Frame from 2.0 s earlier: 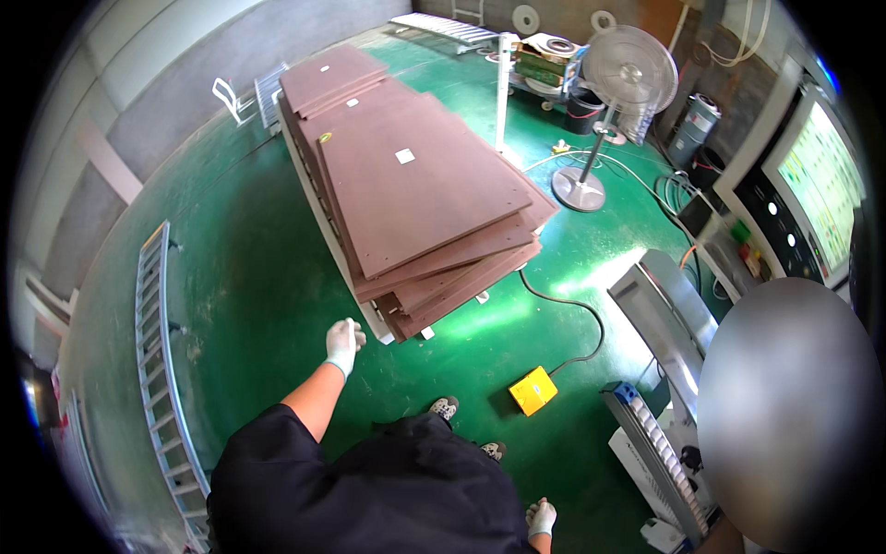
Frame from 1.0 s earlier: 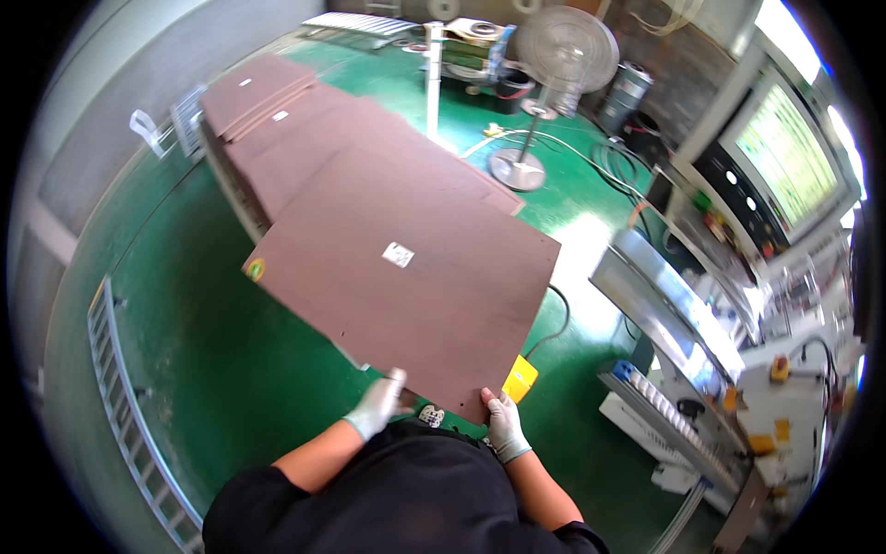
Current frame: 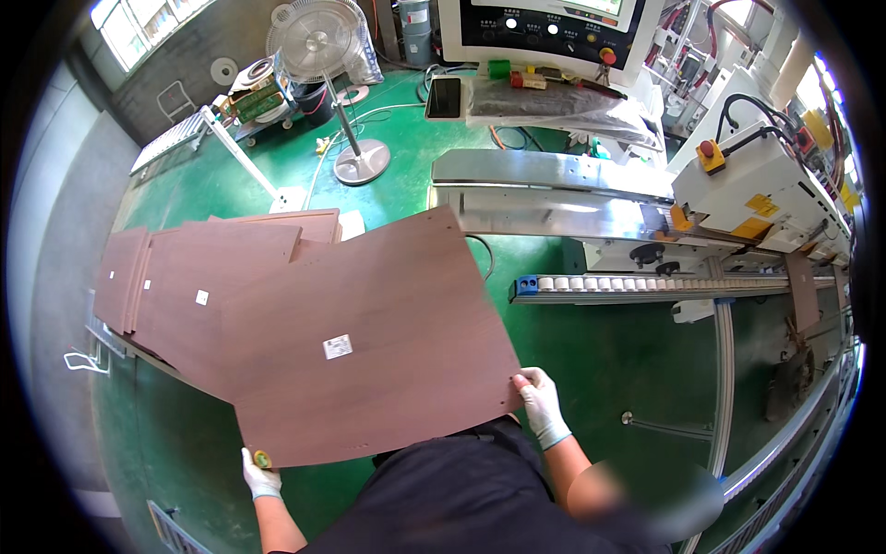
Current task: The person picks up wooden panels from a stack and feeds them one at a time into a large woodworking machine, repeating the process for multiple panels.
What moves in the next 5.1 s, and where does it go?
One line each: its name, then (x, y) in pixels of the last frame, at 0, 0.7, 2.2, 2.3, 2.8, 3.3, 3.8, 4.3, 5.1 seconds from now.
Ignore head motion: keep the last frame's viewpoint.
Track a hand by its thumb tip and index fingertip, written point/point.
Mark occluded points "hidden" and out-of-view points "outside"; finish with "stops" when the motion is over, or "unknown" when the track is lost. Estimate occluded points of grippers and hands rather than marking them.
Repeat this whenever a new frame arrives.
brown wooden panel with round yellow sticker: (353, 343) (552, 265) (665, 282) (671, 286) (716, 277) (825, 281) stops
left hand: (241, 448)/(252, 441) (333, 350)/(344, 361) (539, 277)/(528, 285) (538, 277)/(529, 284) (520, 270)/(514, 266) (484, 410)/(481, 403) (472, 459)/(465, 460) (470, 448)/(468, 448) (302, 411)/(314, 418)
right hand: (515, 376)/(515, 374) (591, 355)/(574, 348) (679, 346)/(661, 335) (689, 346)/(673, 334) (679, 345)/(672, 342) (551, 392)/(546, 391) (510, 445)/(508, 443) (526, 438)/(528, 433) (492, 382)/(492, 379)

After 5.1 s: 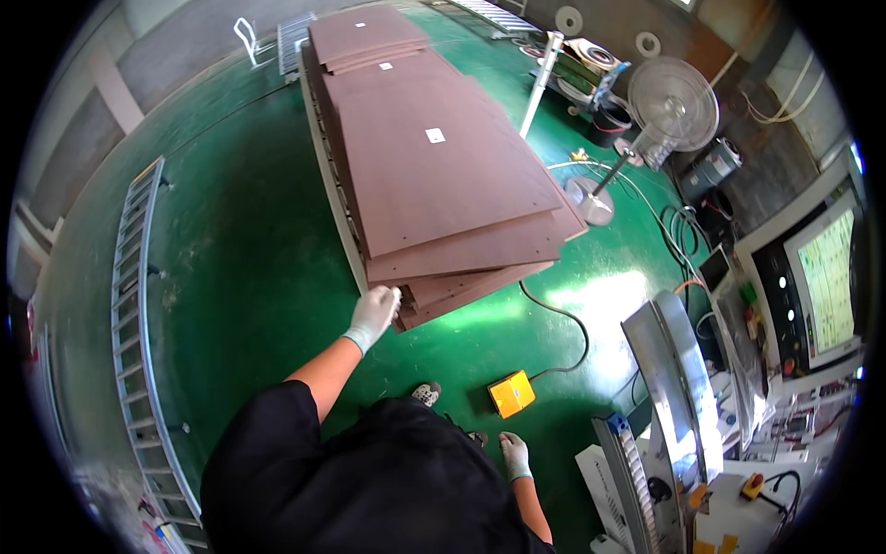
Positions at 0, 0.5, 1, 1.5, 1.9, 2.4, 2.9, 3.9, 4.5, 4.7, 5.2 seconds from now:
brown wooden panel with white label: (435, 150) (427, 143) (424, 154) (433, 232) (495, 296) (593, 376) (653, 438) (681, 518) (701, 539) (702, 551) outside
left hand: (395, 293)/(392, 306) (359, 244)/(356, 246) (350, 260)/(351, 278) (387, 346)/(391, 354) (291, 265)/(284, 263) (385, 278)/(391, 289) (492, 317)/(485, 331) (595, 442)/(585, 434) (610, 440)/(610, 422) (611, 440)/(612, 422) (609, 419)/(614, 409)
right hand: (500, 436)/(500, 433) (502, 450)/(501, 450) (494, 449)/(494, 448) (448, 378)/(441, 376) (535, 432)/(527, 425) (557, 502)/(548, 496) (555, 506)/(555, 492) outside/(594, 553) outside/(590, 549) outside/(576, 551) (578, 533)/(576, 525)

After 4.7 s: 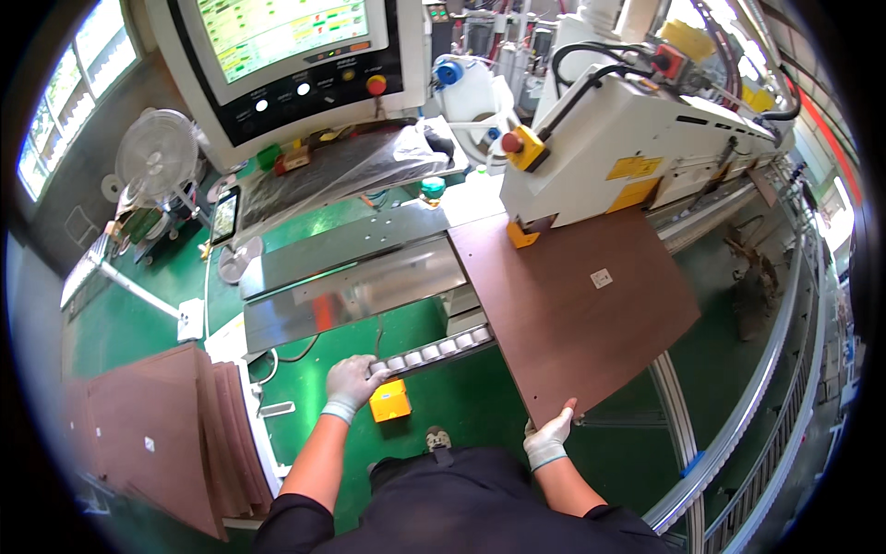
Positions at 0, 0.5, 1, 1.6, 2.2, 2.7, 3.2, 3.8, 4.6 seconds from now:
brown wooden panel with white label: (581, 295) (669, 335) stops
brown wooden panel with white label: (152, 445) (152, 445) (152, 445) (166, 442) (189, 485) (195, 475) (229, 468) (272, 423) (409, 351)
left hand: (389, 372)/(374, 362) (366, 368)/(360, 357) (206, 495)/(201, 502) (222, 533)/(234, 531) (270, 539)/(288, 532) (220, 541)/(225, 534) (231, 535)/(244, 536) (239, 488)/(258, 495) (314, 458)/(331, 474)
right hand: (575, 396)/(556, 395) (530, 392)/(517, 395) (436, 429)/(437, 428) (387, 454)/(392, 451) (307, 514)/(315, 513) (301, 481)/(306, 483) (400, 449)/(407, 459) (475, 429)/(464, 420) (472, 419)/(463, 414)

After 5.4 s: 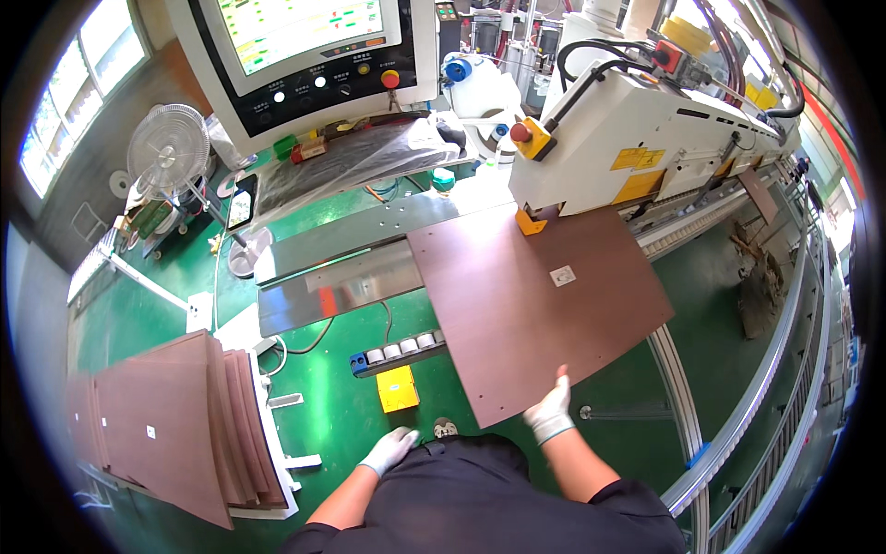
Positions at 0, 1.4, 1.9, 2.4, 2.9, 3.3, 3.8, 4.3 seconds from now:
brown wooden panel with white label: (543, 295) (661, 298) stops
brown wooden panel with white label: (155, 432) (155, 432) (170, 428) (196, 446) (208, 433) (257, 422) (290, 400) (363, 362)
left hand: (412, 434)/(407, 435) (232, 509)/(238, 517) (238, 506)/(253, 509) (276, 504)/(292, 507) (213, 508)/(225, 507) (210, 507)/(212, 502) (213, 489)/(225, 490) (248, 464)/(263, 472)
right hand: (563, 363)/(537, 355) (380, 457)/(388, 444) (382, 473)/(385, 468) (309, 478)/(321, 486) (314, 453)/(325, 458) (417, 436)/(425, 428) (513, 413)/(504, 411) (471, 424)/(450, 418)

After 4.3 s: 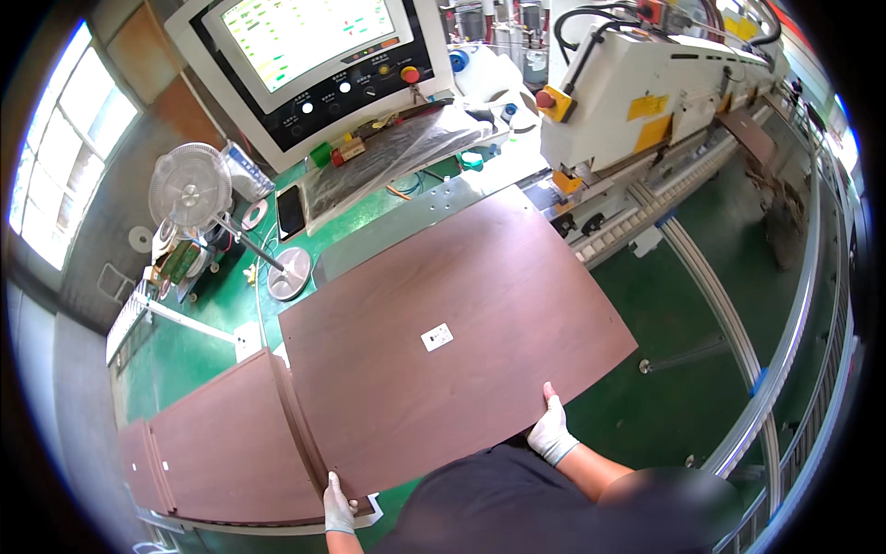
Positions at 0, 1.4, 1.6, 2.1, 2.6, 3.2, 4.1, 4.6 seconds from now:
brown wooden panel with white label: (440, 339) (601, 248) (623, 242) (654, 230) (654, 230) hidden hidden hidden
long brown wooden panel: (221, 450) (221, 450) (221, 450) (221, 450) (243, 443) (235, 441) (192, 467) (192, 467)
left hand: (330, 472)/(346, 477) (468, 382)/(481, 387) (457, 402)/(456, 401) (333, 486)/(326, 487) (330, 495)/(343, 498) (335, 489)/(345, 492) outside outside
right hand: (550, 383)/(528, 382) (631, 331)/(603, 325) (649, 316)/(624, 310) (592, 330)/(576, 336) (490, 385)/(481, 398) (444, 425)/(441, 440) (326, 478)/(315, 467) (314, 472)/(298, 452)

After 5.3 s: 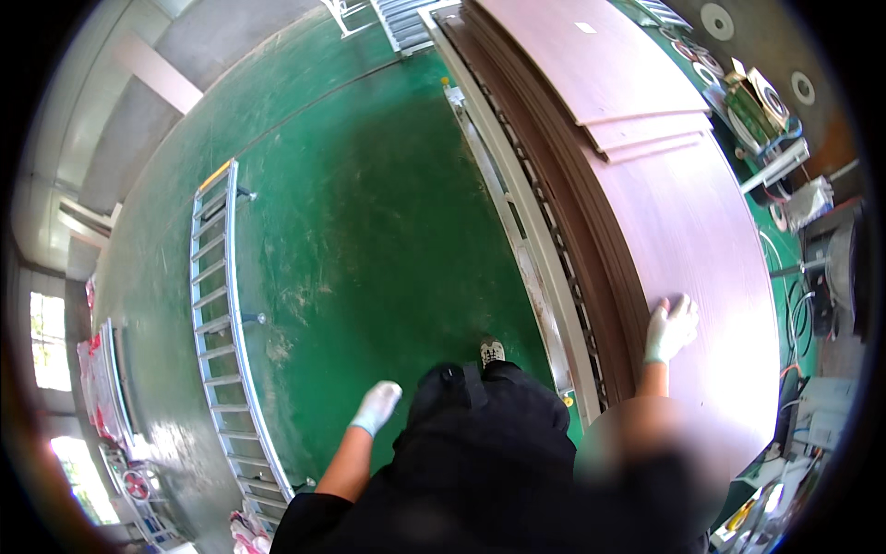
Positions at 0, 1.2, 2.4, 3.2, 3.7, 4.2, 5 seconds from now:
small bundle of brown wooden panels: (595, 42) (595, 42) (595, 42) (589, 52) (584, 64) (580, 77) (693, 268)
left hand: (397, 389)/(397, 390) (416, 35)/(421, 41) (528, 4)/(533, 5) (528, 9)/(522, 3) (527, 1)/(529, 7) (531, 21)/(528, 16) (604, 165)/(624, 145)
right hand: (667, 303)/(689, 298) (616, 235)/(641, 241) (385, 168)/(382, 180) (608, 207)/(622, 229) (604, 205)/(611, 234) (525, 193)/(540, 193) (594, 287)/(593, 304)

